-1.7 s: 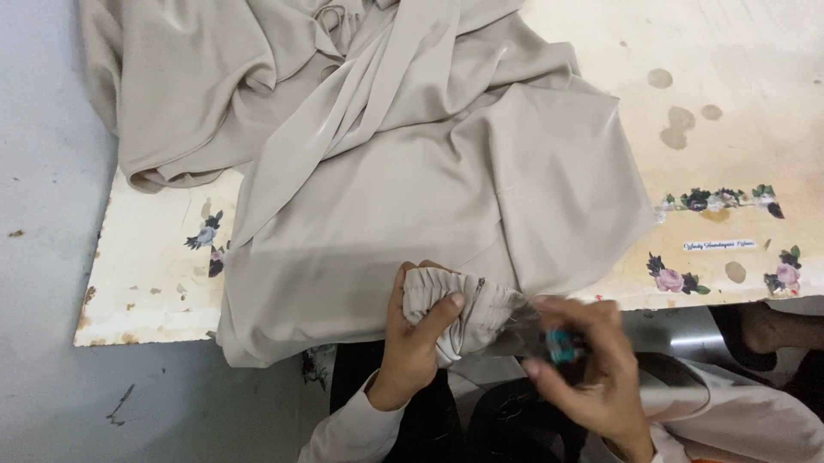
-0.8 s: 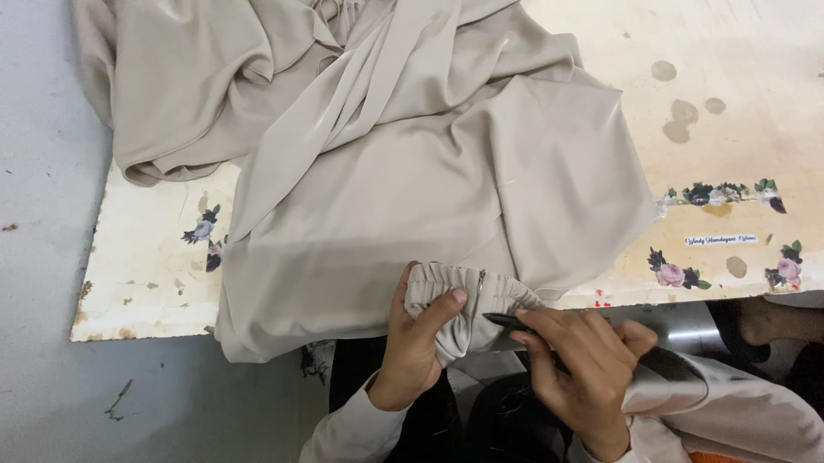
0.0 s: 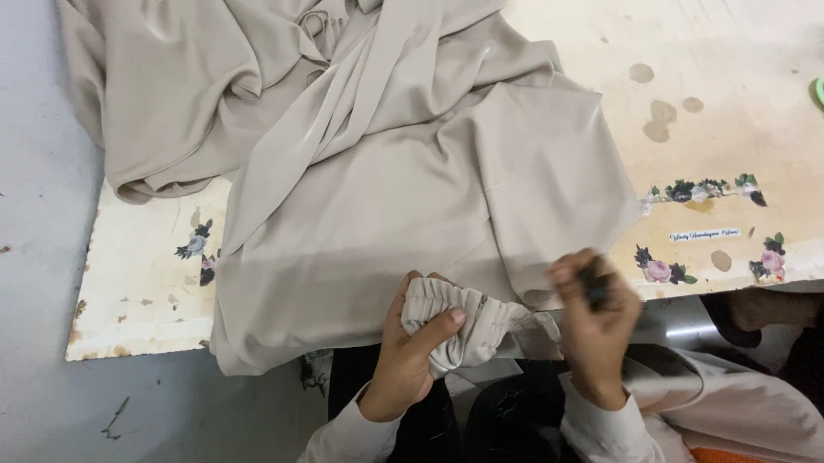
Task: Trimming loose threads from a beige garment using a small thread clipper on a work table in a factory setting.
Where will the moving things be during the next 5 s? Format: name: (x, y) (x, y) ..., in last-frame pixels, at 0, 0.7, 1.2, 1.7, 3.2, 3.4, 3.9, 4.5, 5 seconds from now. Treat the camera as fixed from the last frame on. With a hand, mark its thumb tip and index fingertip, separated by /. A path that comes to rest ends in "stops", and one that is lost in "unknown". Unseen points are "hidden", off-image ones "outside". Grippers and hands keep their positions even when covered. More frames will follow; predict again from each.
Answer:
black and teal thread clipper: (592, 286) (508, 390) (566, 383) (591, 311) (506, 350) (537, 352) (553, 360) (596, 320) (505, 338)
left hand: (460, 309)/(437, 307) (391, 290)/(403, 279) (424, 309)/(392, 276) (401, 293)/(369, 259) (455, 309)/(459, 326) (470, 310)/(455, 349) (465, 299)/(455, 340) (401, 279)/(427, 301) (440, 282)/(475, 284)
right hand: (557, 268)/(559, 273) (466, 369)/(468, 378) (534, 356)/(507, 336) (546, 292)/(540, 310) (497, 339)/(481, 331) (503, 330)/(510, 349) (522, 342)/(517, 355) (584, 312)/(575, 301) (484, 347)/(501, 317)

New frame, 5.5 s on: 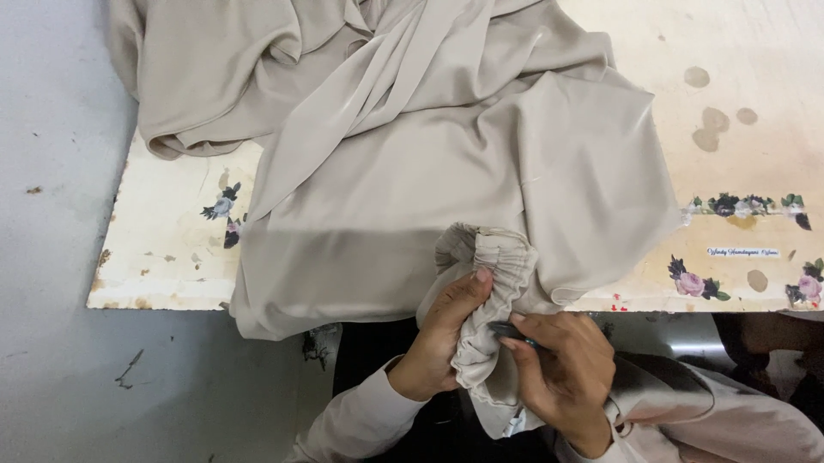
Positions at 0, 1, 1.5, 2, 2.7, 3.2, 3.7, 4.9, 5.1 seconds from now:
black and teal thread clipper: (515, 333) (503, 355) (512, 354) (505, 358) (499, 353) (568, 335) (604, 328) (648, 348) (564, 301)
left hand: (486, 273)/(504, 292) (489, 268)/(501, 297) (483, 262)/(503, 289) (483, 258)/(489, 298) (492, 253)/(503, 281) (476, 252)/(494, 244) (452, 251)/(467, 238) (426, 311)/(421, 279) (399, 309)/(402, 285)
right hand: (504, 338)/(516, 325) (501, 363)/(510, 340) (508, 362)/(515, 341) (506, 360)/(511, 343) (496, 359)/(499, 344) (532, 338)/(547, 301) (567, 309)/(562, 319) (614, 323)/(597, 342) (522, 283)/(524, 279)

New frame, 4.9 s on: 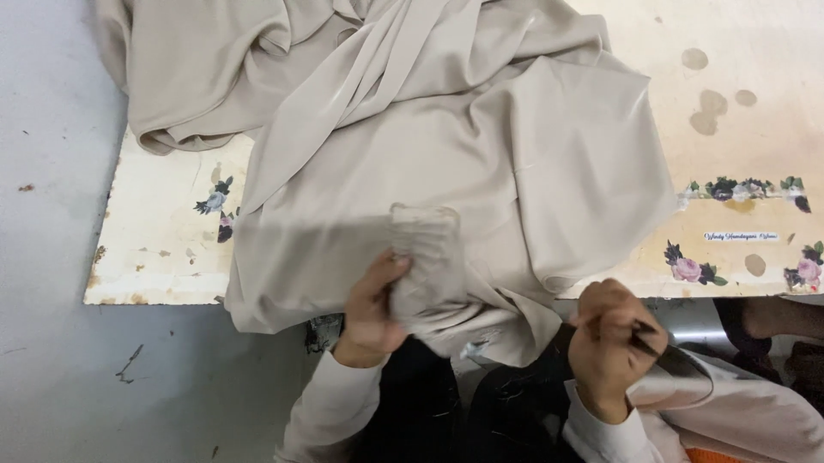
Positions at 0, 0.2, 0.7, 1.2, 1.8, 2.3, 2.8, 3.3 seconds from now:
black and teal thread clipper: (639, 334) (556, 289) (506, 313) (559, 339) (507, 314) (551, 318) (474, 326) (716, 181)
left hand: (417, 301)/(410, 270) (391, 300)/(393, 277) (380, 289)/(408, 264) (430, 286)/(452, 249) (441, 287)/(466, 255) (446, 314)/(460, 269) (393, 341)/(409, 283) (404, 219)/(370, 154)
right hand: (604, 310)/(589, 330) (513, 272)/(515, 268) (469, 339)/(462, 280) (517, 348)/(543, 317) (497, 311)/(513, 297) (513, 313)/(545, 287) (440, 330)/(439, 330) (656, 168)/(644, 181)

